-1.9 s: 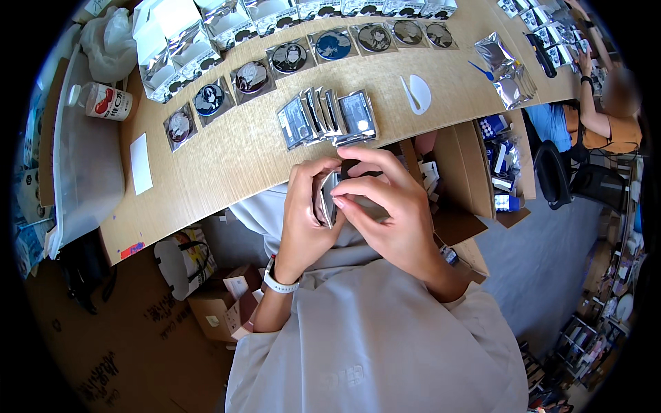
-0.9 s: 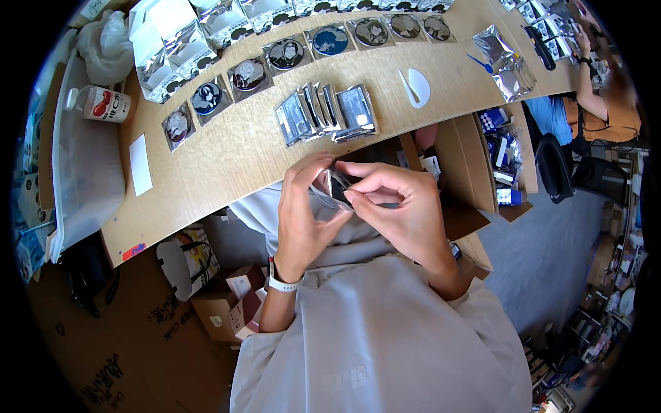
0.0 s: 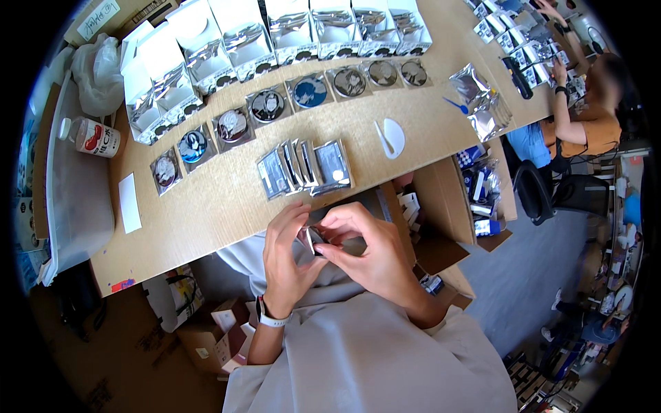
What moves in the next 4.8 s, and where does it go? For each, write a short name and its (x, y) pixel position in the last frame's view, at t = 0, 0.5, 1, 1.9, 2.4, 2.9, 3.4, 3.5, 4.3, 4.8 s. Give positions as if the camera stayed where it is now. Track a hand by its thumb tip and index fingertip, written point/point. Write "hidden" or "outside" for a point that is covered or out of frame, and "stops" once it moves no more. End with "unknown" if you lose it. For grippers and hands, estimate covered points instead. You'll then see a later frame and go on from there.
white oval letter opener: (390, 138) (390, 138) (390, 138) (390, 138) (367, 154) (329, 190) (329, 173) (328, 171) (386, 136) (385, 140)
silver foil packet: (312, 240) (373, 117) (378, 27) hidden hidden hidden hidden hidden hidden hidden
silver foil packet: (272, 174) (272, 174) (272, 174) (269, 173) (274, 170) (281, 176) (300, 185) (302, 186) (318, 200) (314, 215)
left hand: (334, 246)/(304, 214) (331, 226)/(275, 181) (291, 208)/(263, 152) (285, 196)/(261, 149) (294, 184)/(262, 149) (302, 191)/(266, 154) (315, 203)/(281, 171) (316, 204)/(286, 174) (330, 221)/(306, 173) (326, 239)/(312, 184)
right hand: (317, 250)/(325, 224) (393, 120)/(394, 106) (395, 22)/(391, 16) (393, 96)/(400, 87) (369, 151)/(370, 140) (330, 180)/(329, 162) (330, 160)/(332, 146) (330, 154)/(331, 143) (393, 125)/(396, 115) (332, 219)/(329, 211)

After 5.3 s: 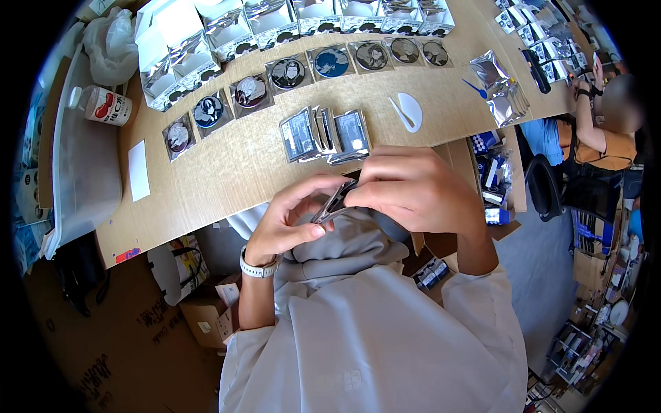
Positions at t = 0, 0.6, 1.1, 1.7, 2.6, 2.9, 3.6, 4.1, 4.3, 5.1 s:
white oval letter opener: (408, 112) (408, 112) (408, 112) (408, 112) hidden hidden (408, 109) (354, 160) (340, 159) (377, 88)
silver foil packet: (335, 201) (334, 214) (341, 216) (335, 222) (185, 48) (193, 46) hidden hidden hidden hidden
silver foil packet: (299, 135) (299, 135) (299, 135) (299, 135) (299, 135) (299, 135) (303, 135) (295, 133) (295, 133) (346, 173)
left hand: (327, 233)/(342, 181) (332, 242)/(347, 190) (316, 245)/(351, 199) (310, 245)/(349, 204) (261, 195)/(292, 165) (294, 188)/(288, 157) (312, 159)/(296, 111) (313, 151)/(286, 112) (314, 153)/(286, 113) (340, 195)/(337, 144)
right hand: (363, 207)/(354, 201) (368, 210)/(374, 206) (366, 204)/(370, 197) (354, 222)/(357, 203) (185, 42)/(183, 37) (197, 47)/(195, 38) (409, 121)/(415, 99) (358, 154)/(356, 130) (343, 157)/(340, 131) (377, 82)/(383, 70)

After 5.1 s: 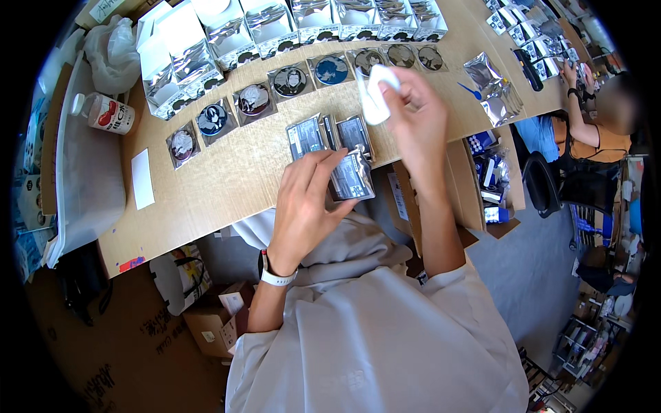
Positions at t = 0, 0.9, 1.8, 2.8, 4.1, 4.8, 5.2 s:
white oval letter opener: (378, 94) (417, 123) (417, 123) (417, 123) (417, 123) (372, 158) (357, 160)
silver foil packet: (351, 177) (333, 219) (341, 228) (330, 214) hidden hidden hidden
left hand: (345, 199)/(341, 149) (338, 253)/(346, 195) (319, 265)/(345, 217) (310, 256)/(337, 191) (321, 168)/(306, 118) (327, 157)/(309, 120) (329, 158)/(308, 120)
right hand: (378, 89)/(383, 77) (359, 220)/(355, 212) (356, 207)/(364, 207) (339, 229)/(322, 209) (391, 38)/(391, 28) (377, 151)/(374, 136) (361, 155)/(361, 135)

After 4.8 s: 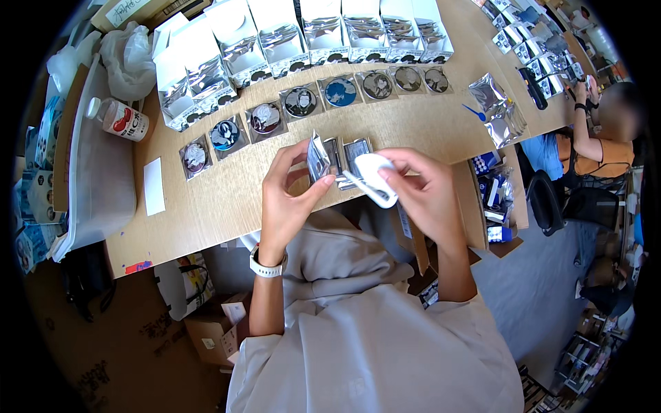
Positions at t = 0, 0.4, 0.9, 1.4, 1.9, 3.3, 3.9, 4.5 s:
white oval letter opener: (374, 179) (359, 181) (363, 179) (361, 165) (357, 159) (419, 134) stops
silver foil packet: (318, 159) (319, 160) (319, 160) (332, 172) (334, 173) (340, 224) (342, 238) (343, 242)
left hand: (332, 177)/(315, 142) (334, 179)/(314, 141) (331, 179)/(315, 141) (347, 191)/(323, 150) (342, 192)/(323, 149) (341, 256)/(345, 201) (334, 265)/(345, 210) (312, 273)/(348, 229)
right hand: (379, 172)/(376, 157) (363, 177)/(363, 157) (364, 176)/(368, 156) (365, 158)/(367, 146) (360, 151)/(364, 141) (360, 228)/(359, 221) (362, 232)/(362, 228) (356, 226)/(361, 227)

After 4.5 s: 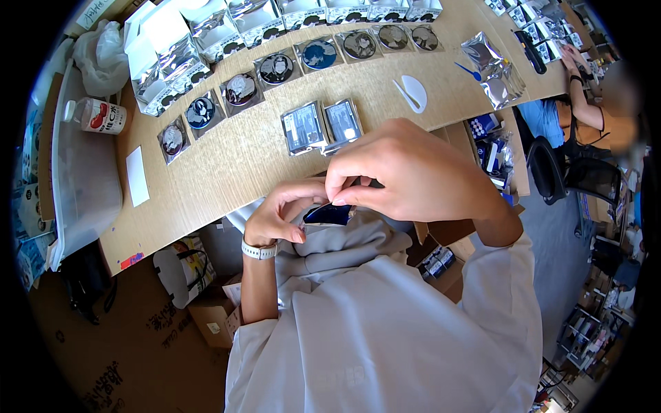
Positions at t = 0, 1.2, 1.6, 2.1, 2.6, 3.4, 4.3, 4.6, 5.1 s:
white oval letter opener: (411, 94) (411, 94) (411, 94) (407, 91) (396, 96) (350, 148) (364, 141) (366, 114) (408, 91)
silver foil packet: (327, 214) outside outside hidden hidden hidden hidden hidden hidden
silver foil packet: (304, 128) (304, 128) (304, 128) (303, 128) (302, 124) (302, 126) (320, 139) (350, 156) (332, 165)
left hand: (298, 249)/(337, 199) (307, 152)/(286, 112) (316, 149)/(294, 103) (313, 154)/(292, 108) (313, 145)/(297, 108) (313, 146)/(296, 109) (337, 161)/(309, 114) (356, 180)/(341, 132) (337, 196)/(325, 140)
right hand: (341, 196)/(347, 197) outside outside (403, 86)/(410, 68) (396, 106)/(398, 91) (348, 155)/(353, 124) (363, 142)/(366, 119) (366, 112)/(370, 97) (416, 89)/(420, 76)

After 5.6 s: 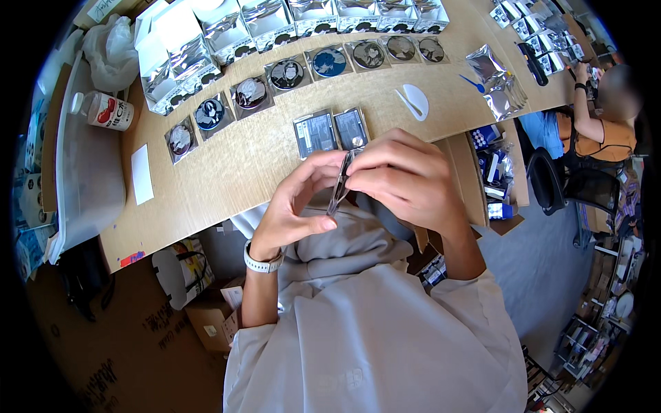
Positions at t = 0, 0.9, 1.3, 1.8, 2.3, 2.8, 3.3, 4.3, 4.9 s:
silver foil packet: (341, 184) (336, 219) (342, 227) (338, 227) (328, 223) (327, 220) (349, 217) (424, 8) hidden
left hand: (340, 227)/(342, 156) (337, 256)/(353, 197) (315, 263)/(360, 213) (304, 265)/(359, 215) (299, 259)/(350, 215) (295, 255)/(345, 214) (318, 251)/(353, 203) (310, 164)/(311, 144) (325, 171)/(316, 114)
right hand: (357, 190)/(354, 180) (365, 218)/(372, 213) (362, 209)/(369, 205) (360, 215)/(362, 209) (353, 209)/(366, 212) (352, 215)/(359, 211) (363, 215)/(357, 197) (436, 12)/(430, 6) (426, 65)/(427, 48)

